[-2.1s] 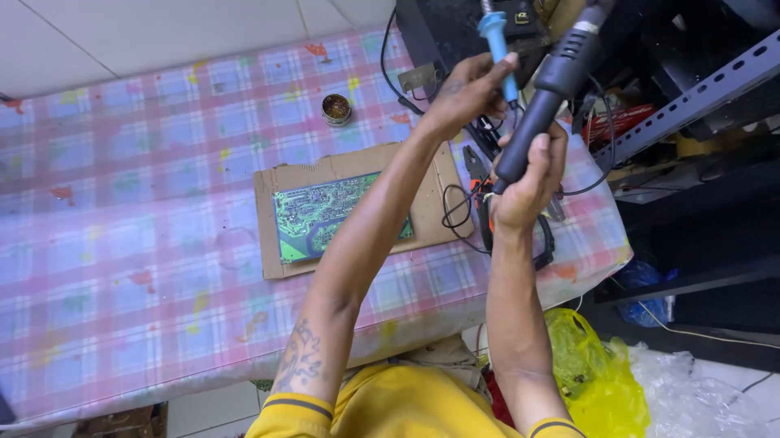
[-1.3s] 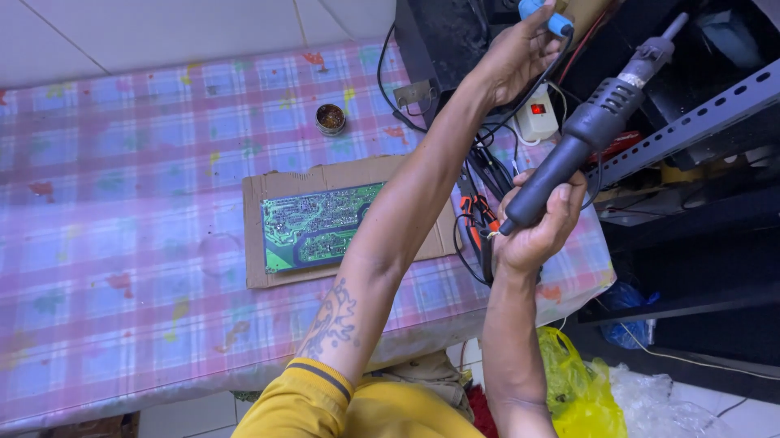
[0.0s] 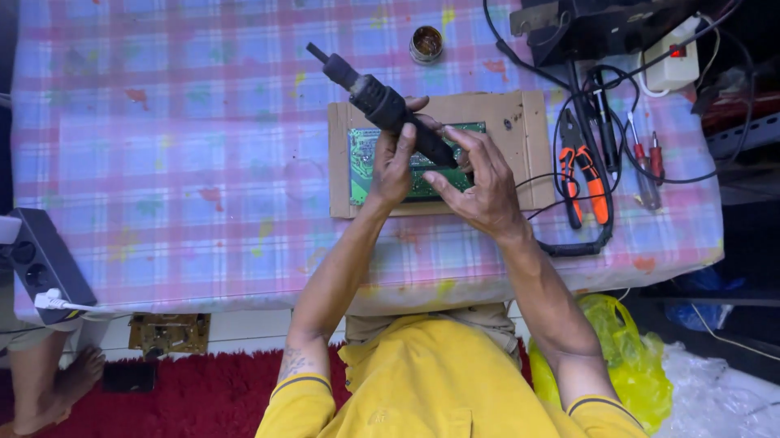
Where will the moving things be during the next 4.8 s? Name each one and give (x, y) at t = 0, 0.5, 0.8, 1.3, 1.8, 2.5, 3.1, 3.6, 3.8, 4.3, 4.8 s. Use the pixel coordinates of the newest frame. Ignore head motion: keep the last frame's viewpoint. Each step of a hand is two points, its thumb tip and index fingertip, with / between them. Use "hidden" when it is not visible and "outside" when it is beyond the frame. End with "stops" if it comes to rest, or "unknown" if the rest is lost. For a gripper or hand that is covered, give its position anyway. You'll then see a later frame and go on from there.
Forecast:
black hot air gun: (388, 109) (374, 115) (381, 117) (378, 120) (382, 126) (379, 138) (386, 133) (379, 135) (382, 128) (395, 120) (400, 122)
left hand: (406, 125)/(421, 100) (387, 123)/(403, 102) (400, 127)/(411, 112) (403, 130)/(409, 123) (407, 135)/(416, 130) (417, 147)/(415, 140) (414, 144)/(422, 136) (411, 135)/(413, 133) (408, 128)/(408, 112) (402, 128)/(419, 119) (411, 131)/(426, 123)
right hand: (428, 171)/(446, 129) (451, 187)/(457, 167) (450, 184)/(458, 158) (444, 195)/(453, 174) (450, 195)/(451, 180) (449, 192)/(450, 176) (464, 185)/(460, 183) (465, 201)/(462, 185) (466, 197)/(465, 180) (465, 200)/(468, 185) (471, 200)/(474, 185)

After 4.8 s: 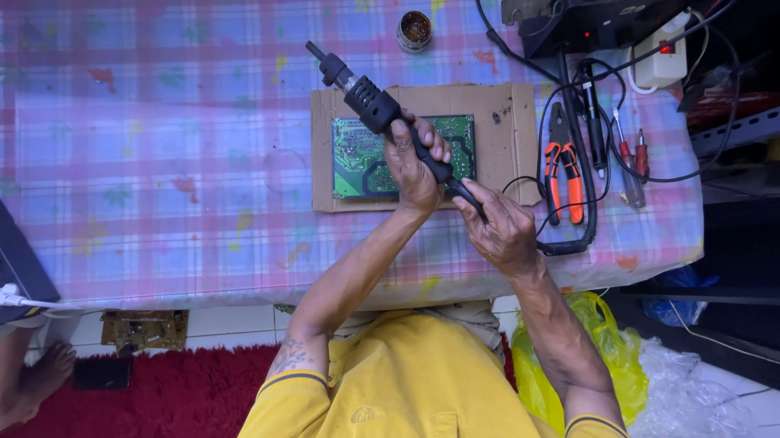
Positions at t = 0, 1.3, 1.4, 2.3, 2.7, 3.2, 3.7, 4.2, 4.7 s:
left hand: (396, 125)/(411, 117) (398, 133)/(416, 129) (384, 138)/(420, 128) (406, 120)/(426, 120) (418, 122)/(430, 119) (416, 130)/(429, 125) (389, 127)/(407, 120) (386, 120)/(405, 113) (403, 126)/(421, 114)
right hand: (456, 199)/(459, 183) (482, 199)/(460, 199) (488, 201)/(462, 207) (461, 200)/(462, 184) (471, 186)/(463, 185) (479, 192)/(465, 187) (456, 200)/(462, 180) (462, 209)/(464, 178) (472, 221)/(470, 204)

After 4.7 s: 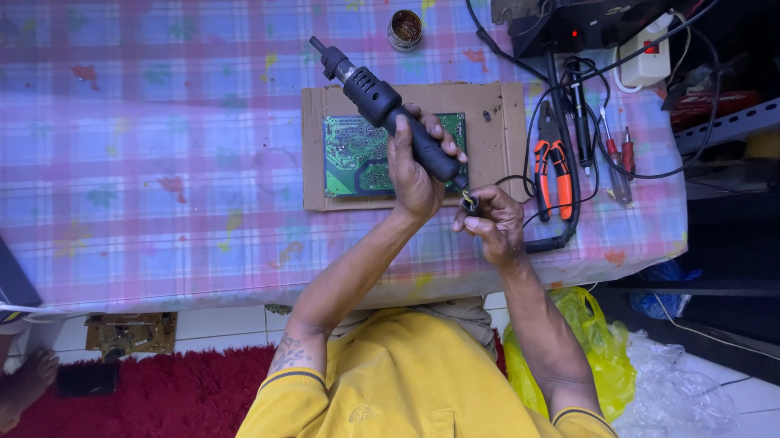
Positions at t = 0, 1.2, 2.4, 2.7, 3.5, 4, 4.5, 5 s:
black hot air gun: (389, 109) (385, 100) (388, 96) (391, 98) (396, 89) (375, 88) (396, 84) (410, 86)
left hand: (399, 121)/(417, 109) (407, 115)/(416, 100) (409, 110)/(416, 98) (405, 113)/(426, 100) (411, 103)/(427, 93) (386, 97)/(404, 84) (408, 98)/(426, 88) (417, 96)/(439, 89)
right hand: (467, 216)/(465, 199) (461, 201)/(456, 180) (454, 194)/(455, 167) (459, 193)/(466, 177) (454, 209)/(460, 198) (457, 213)/(461, 208) (456, 215)/(461, 207) (606, 83)/(638, 55)

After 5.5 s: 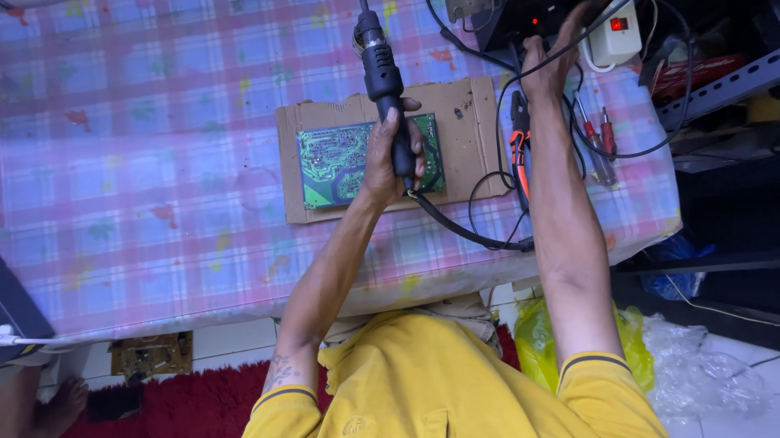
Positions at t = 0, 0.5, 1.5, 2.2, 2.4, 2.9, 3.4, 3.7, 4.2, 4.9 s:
black hot air gun: (386, 94) (379, 94) (360, 119) (365, 129) (366, 129) (372, 137) (389, 156) (386, 148) (378, 141) (327, 128)
left hand: (395, 113)/(417, 106) (389, 114)/(409, 104) (334, 129)/(388, 112) (339, 133)/(393, 115) (340, 134)/(393, 116) (346, 145)/(400, 127) (371, 157)/(412, 152) (366, 154)/(417, 147) (355, 142)/(411, 136) (304, 132)/(344, 103)
right hand: (530, 43)/outside (585, 94)/(602, 78) (401, 214)/(403, 200) (402, 226)/(403, 213) (405, 222)/(405, 209) (411, 213)/(411, 199) (346, 55)/(330, 53) (330, 35)/(325, 52) (359, 21)/(378, 47) (403, 218)/(397, 202)

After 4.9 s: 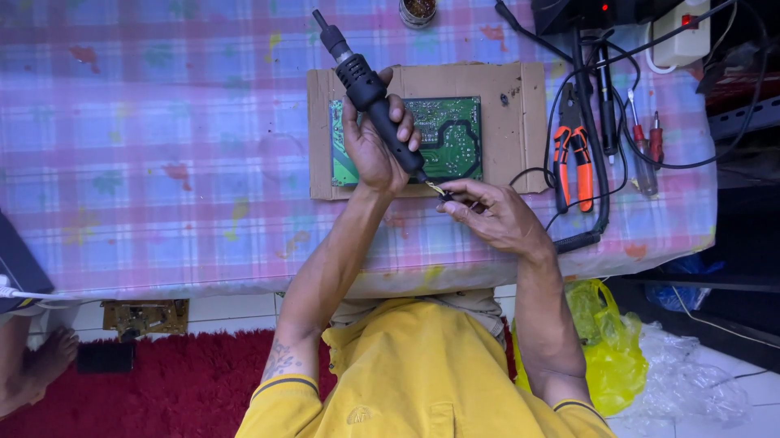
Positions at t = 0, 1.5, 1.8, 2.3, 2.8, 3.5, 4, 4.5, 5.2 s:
black hot air gun: (370, 100) (392, 99) (397, 99) (402, 106) (410, 105) (408, 106) (401, 103) (387, 99) (408, 105)
left hand: (345, 101)/(393, 73) (360, 98)/(416, 85) (367, 99)/(419, 88) (376, 108)/(426, 77) (386, 113)/(431, 84) (381, 107)/(430, 80) (371, 98)/(413, 74) (355, 96)/(404, 83) (379, 101)/(422, 78)
right hand: (445, 207)/(438, 189) (441, 214)/(436, 184) (440, 215)/(435, 184) (436, 214)/(433, 182) (439, 210)/(438, 177) (431, 210)/(426, 183) (437, 215)/(439, 166) (447, 212)/(454, 161) (478, 212)/(481, 172)

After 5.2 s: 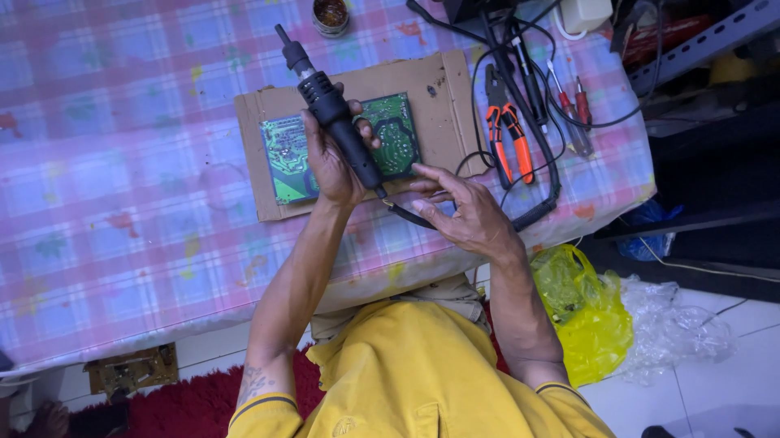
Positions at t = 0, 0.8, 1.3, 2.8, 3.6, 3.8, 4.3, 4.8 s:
black hot air gun: (333, 114) (354, 106) (353, 111) (348, 114) (362, 116) (384, 130) stops
screwdriver with clear and red handle: (568, 108) (568, 108) (568, 108) (568, 108) (652, 19) (574, 17) (342, 20) (381, 48)
left hand: (303, 116)/(341, 86) (329, 107)/(365, 80) (324, 111)/(363, 85) (320, 118)/(361, 87) (349, 122)/(374, 96) (381, 144)/(402, 114) stops
right hand: (417, 206)/(412, 166) (509, 46)/(507, 41) (485, 41)/(491, 21) (513, 141)/(520, 130) (652, 39)/(666, 7) (555, 36)/(515, 29) (342, 27)/(360, 40) (334, 70)/(363, 43)

